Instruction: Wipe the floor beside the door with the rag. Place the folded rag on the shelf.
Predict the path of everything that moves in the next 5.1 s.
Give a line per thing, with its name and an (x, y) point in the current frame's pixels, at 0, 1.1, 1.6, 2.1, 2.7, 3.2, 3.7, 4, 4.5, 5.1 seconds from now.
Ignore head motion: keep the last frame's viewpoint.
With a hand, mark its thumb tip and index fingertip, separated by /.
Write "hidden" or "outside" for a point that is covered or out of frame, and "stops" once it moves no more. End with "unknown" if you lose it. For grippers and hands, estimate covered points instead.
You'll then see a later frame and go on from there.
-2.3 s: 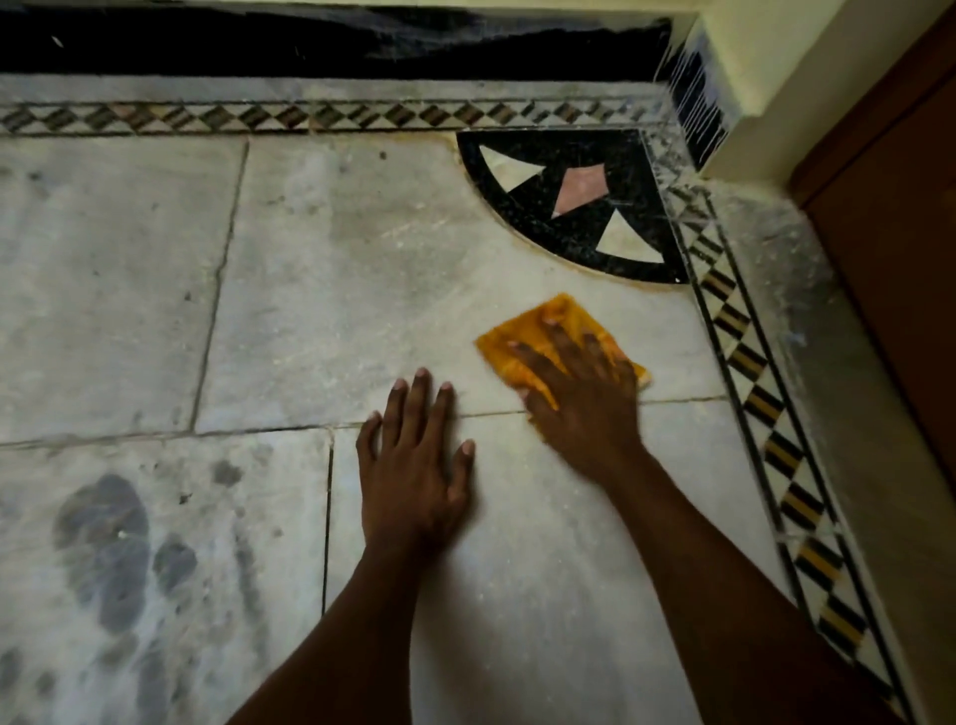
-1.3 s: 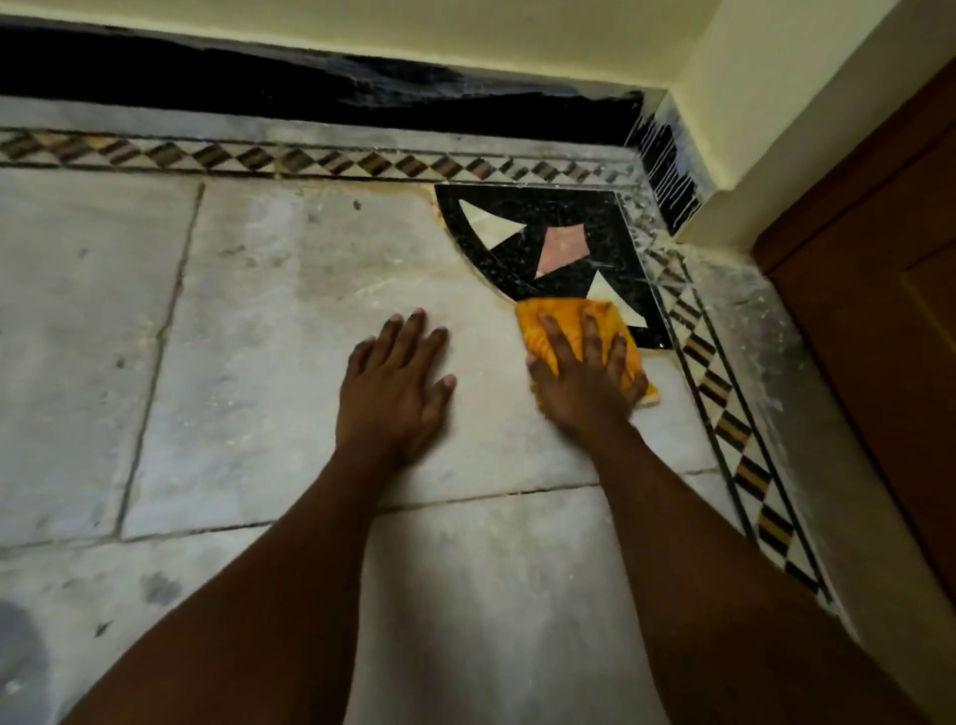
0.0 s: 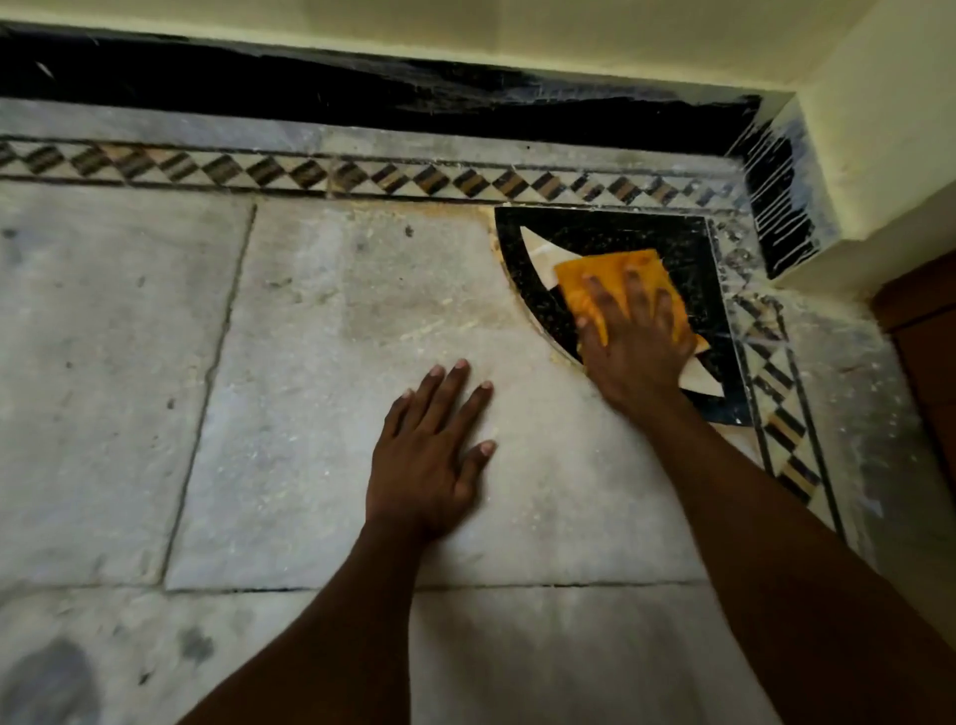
orange rag: (627, 306) (688, 337) (603, 358) (635, 366) (572, 569) hidden hidden hidden hidden hidden
left hand: (485, 440)/(481, 380) (484, 440)/(482, 381) (486, 440)/(486, 383) (486, 446)/(484, 384) (468, 562)/(447, 479) unknown
right hand: (586, 318)/(597, 276) (625, 317)/(667, 297) (564, 385)/(573, 335) (576, 365)/(600, 326) (575, 578)/(567, 520) unknown

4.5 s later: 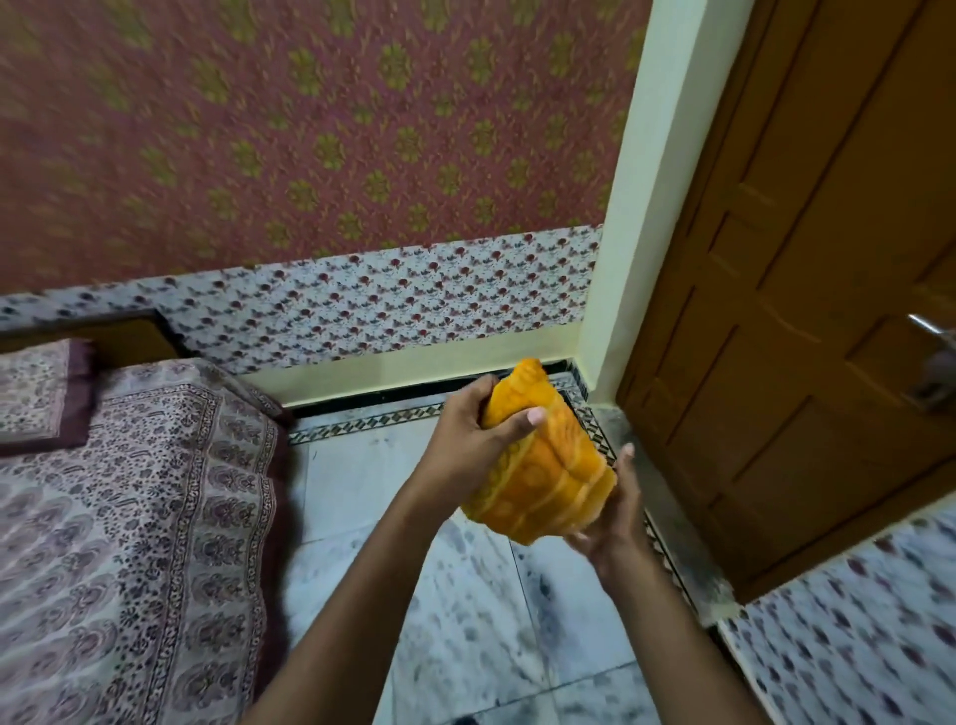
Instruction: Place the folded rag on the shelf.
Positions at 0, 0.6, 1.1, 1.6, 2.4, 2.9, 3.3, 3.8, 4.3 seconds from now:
orange rag: (538, 456) outside outside outside hidden hidden outside hidden outside
left hand: (541, 408)/(521, 411) outside/(669, 699) outside outside unknown
right hand: (624, 438)/(560, 461) outside/(780, 640) outside outside unknown

